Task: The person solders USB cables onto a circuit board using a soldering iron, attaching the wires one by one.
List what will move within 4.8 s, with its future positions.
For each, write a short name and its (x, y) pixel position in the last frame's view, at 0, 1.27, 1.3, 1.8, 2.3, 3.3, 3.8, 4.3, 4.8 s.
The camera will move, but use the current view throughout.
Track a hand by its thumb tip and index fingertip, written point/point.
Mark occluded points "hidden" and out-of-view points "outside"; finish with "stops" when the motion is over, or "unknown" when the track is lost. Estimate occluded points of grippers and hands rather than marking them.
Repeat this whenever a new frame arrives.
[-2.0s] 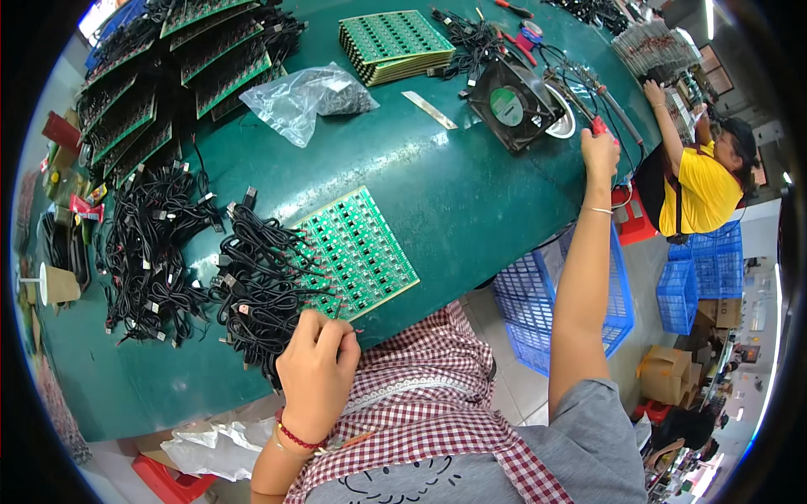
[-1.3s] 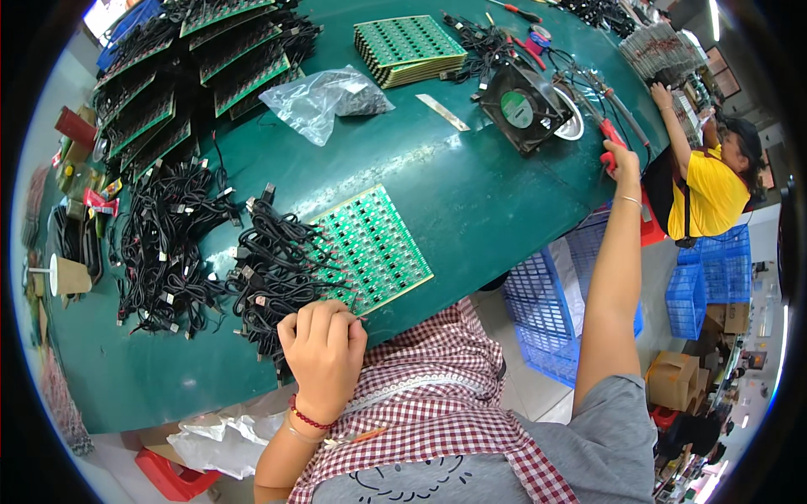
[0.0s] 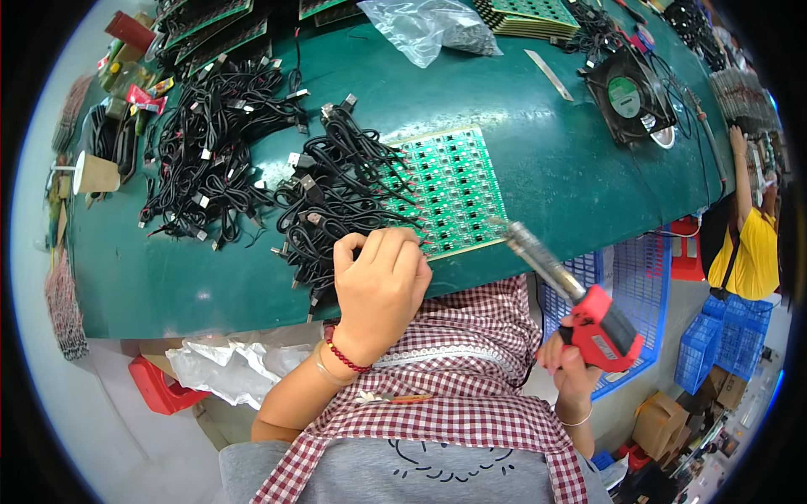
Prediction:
red soldering gun: (598, 323) (562, 331) (561, 331) (564, 333) (550, 337) (622, 254) (585, 206) (590, 219) (638, 197)
green circuit board panel: (446, 194) (446, 194) (446, 194) (446, 194) (446, 194) (446, 194) (423, 207) (410, 207) (410, 207)
bunch of black USB cables: (343, 195) (343, 195) (343, 195) (343, 195) (343, 195) (335, 193) (344, 203) (296, 209) (296, 209)
black USB cable: (296, 76) (296, 76) (296, 76) (296, 76) (296, 76) (296, 76) (296, 76) (304, 48) (392, 110)
left hand: (413, 253)/(413, 260) (419, 254)/(418, 250) (419, 254)/(418, 250) (420, 257)/(419, 255) (424, 257)/(423, 259) (368, 301)/(361, 220) (375, 271)/(357, 204) (309, 68)/(299, 65) (376, 105)/(369, 97)
right hand: (568, 352)/(564, 313) (525, 358)/(526, 356) (525, 358)/(526, 356) (528, 359)/(527, 358) (516, 364)/(518, 361) (609, 286)/(588, 254) (564, 228)/(547, 206) (567, 245)/(549, 222) (619, 221)/(596, 194)

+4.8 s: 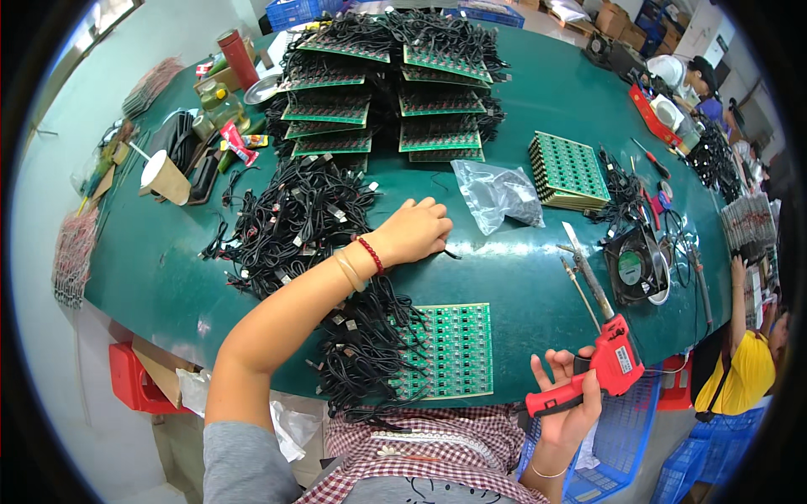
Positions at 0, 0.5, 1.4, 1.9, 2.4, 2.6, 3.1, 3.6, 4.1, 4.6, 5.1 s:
red soldering gun: (615, 354) (590, 316) (555, 319) (557, 324) (565, 377) (550, 385) (547, 388) (546, 367) (549, 366) (540, 369) (546, 363)
black USB cable: (449, 253) (500, 301) (481, 352) (464, 328) (452, 310) (449, 311) (453, 309) (488, 389) (490, 388) (485, 389) (483, 394)
left hand: (438, 245)/(434, 236) (493, 301)/(483, 316) (472, 359)/(474, 348) (453, 320)/(450, 317) (441, 308)/(437, 305) (438, 309)/(433, 307) (438, 306)/(433, 303) (484, 389)/(478, 384) (488, 389)/(481, 385) (484, 390)/(477, 388) (480, 400)/(479, 393)
right hand: (596, 371)/(586, 350) (541, 345)/(556, 312) (498, 351)/(508, 335) (507, 348)/(512, 336) (537, 396)/(539, 378) (520, 406)/(525, 386) (513, 409)/(520, 391) (493, 393)/(519, 360) (497, 392)/(508, 374) stops

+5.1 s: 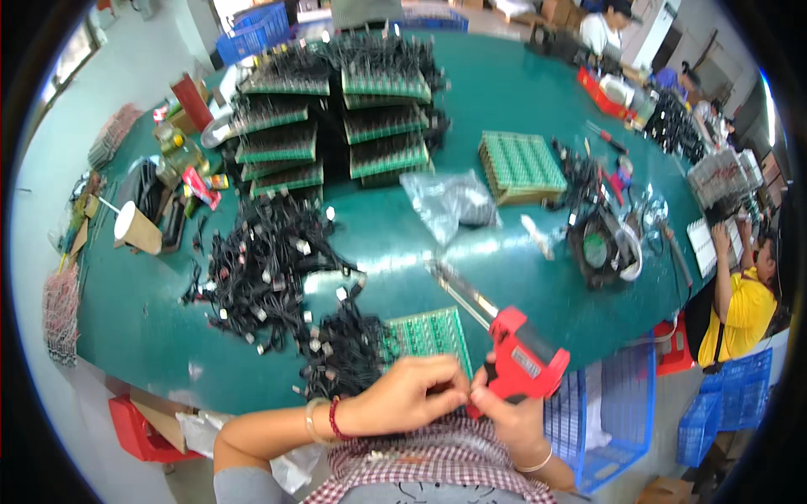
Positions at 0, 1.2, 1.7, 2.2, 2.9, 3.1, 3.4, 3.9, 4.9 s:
red soldering gun: (521, 354) (519, 383) (526, 382) (527, 383) (522, 389) (523, 389) (521, 389) (524, 390) (549, 372)
black USB cable: (464, 393) (426, 319) (427, 317) (427, 317) (427, 322) (426, 322) (427, 322) hidden hidden
left hand: (462, 399)/(460, 393) (414, 315)/(411, 316) stops
right hand: (476, 387)/(483, 373) (492, 408)/(493, 404) (499, 404)/(501, 387) (502, 403)/(502, 384) (498, 410)/(498, 395) (498, 411)/(499, 397) (497, 408)/(496, 404) (498, 411)/(500, 391) (531, 390)/(524, 379)

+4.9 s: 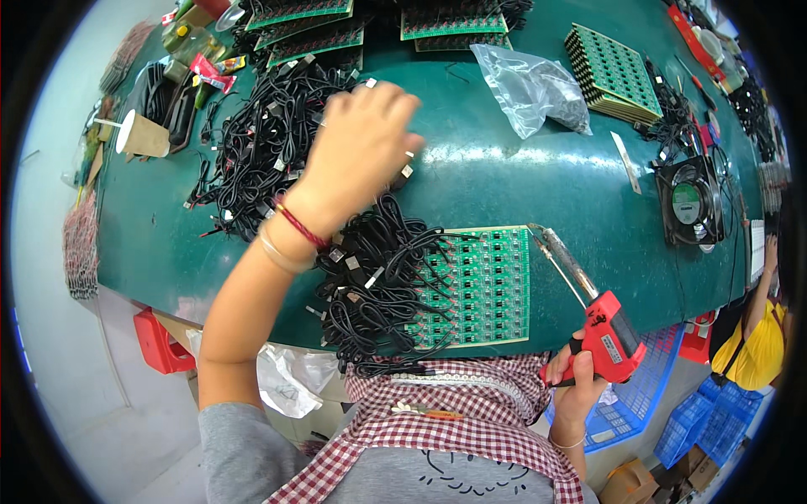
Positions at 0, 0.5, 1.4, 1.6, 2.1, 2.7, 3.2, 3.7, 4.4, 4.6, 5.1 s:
red soldering gun: (609, 335) (634, 335) (657, 303) (614, 266) (609, 275) (581, 272) (617, 297) (621, 295) (688, 401) (689, 396) (701, 358)
black USB cable: (400, 152) (409, 153) (490, 192) (493, 287) (484, 304) (482, 301) (475, 285) (465, 270) (675, 94) (673, 105) hidden
left hand: (415, 150)/(415, 113) (398, 145)/(393, 138) (511, 199)/(489, 196) (516, 285)/(495, 280) (508, 305)/(489, 301) (503, 302)/(487, 302) (496, 282)/(481, 285) (491, 271)/(477, 273) (691, 92)/(680, 88) (686, 77)/(670, 63) (379, 74)/(357, 75)
right hand: (585, 352)/(578, 333) (609, 350)/(600, 328) (592, 320)/(621, 285) (548, 299)/(568, 272) (542, 303)/(552, 291) (527, 310)/(535, 299) (557, 323)/(585, 287) (561, 321)/(588, 285) (662, 387)/(680, 375) (660, 386)/(678, 374) (677, 353)/(688, 335)

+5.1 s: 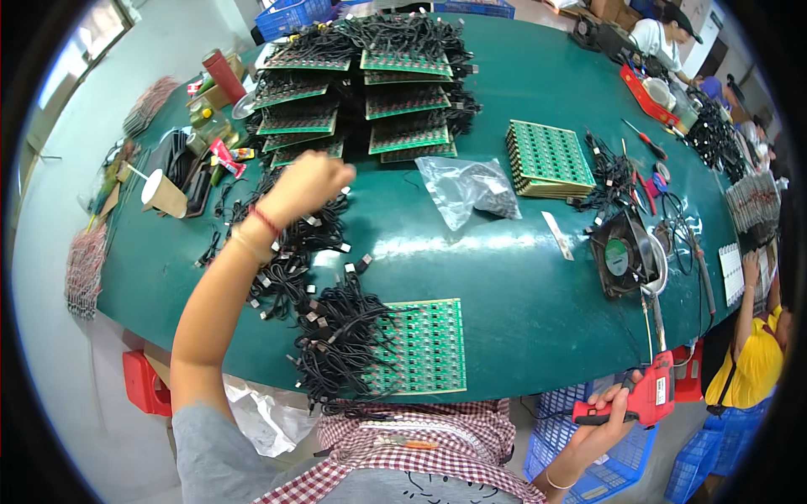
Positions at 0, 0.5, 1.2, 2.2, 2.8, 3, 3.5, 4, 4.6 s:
red soldering gun: (654, 388) (651, 391) (639, 368) (507, 347) (502, 344) (564, 322) (511, 333) (521, 339) (453, 334)
black USB cable: hidden hidden (316, 180) (413, 372) (421, 382) (404, 349) (430, 355) (447, 365) (425, 363)
left hand: (350, 183)/(336, 184) (323, 168)/(322, 173) (312, 154)/(313, 162) (432, 369)/(420, 367) (441, 380)/(430, 376) (426, 344)/(414, 346) (432, 354)/(422, 355) (439, 368)/(439, 364) (425, 368)/(421, 362)
right hand: (625, 389)/(639, 372) (616, 392)/(632, 373) (600, 374)/(617, 352) (458, 376)/(467, 360) (449, 375)/(462, 358) (500, 347)/(528, 315) (451, 363)/(465, 348) (464, 368)/(491, 339) (437, 362)/(462, 335)

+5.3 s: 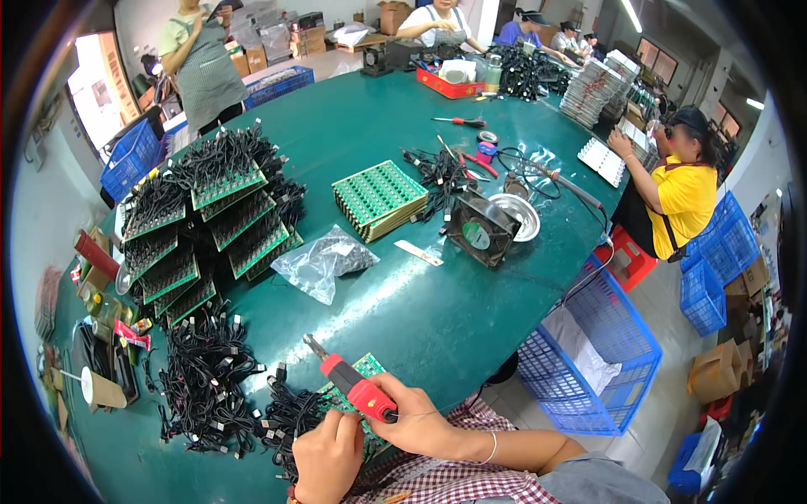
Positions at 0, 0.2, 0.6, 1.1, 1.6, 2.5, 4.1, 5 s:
red soldering gun: (357, 387) (370, 380) (376, 374) (451, 334) (486, 370) (487, 385) (488, 388) (485, 400)
black USB cable: (362, 428) (356, 424) (354, 418) (354, 395) (355, 375) (359, 372) stops
left hand: (357, 431)/(355, 424) (356, 423)/(352, 421) (354, 417)/(351, 417) (341, 385)/(338, 384) (349, 377)/(343, 376) (349, 380)/(345, 379) stops
right hand: (369, 418)/(367, 385) (369, 415)/(372, 390) (370, 415)/(373, 399) (430, 373)/(433, 343) (472, 398)/(468, 382) (470, 420)/(467, 404) (471, 417)/(467, 398) (469, 430)/(466, 418)

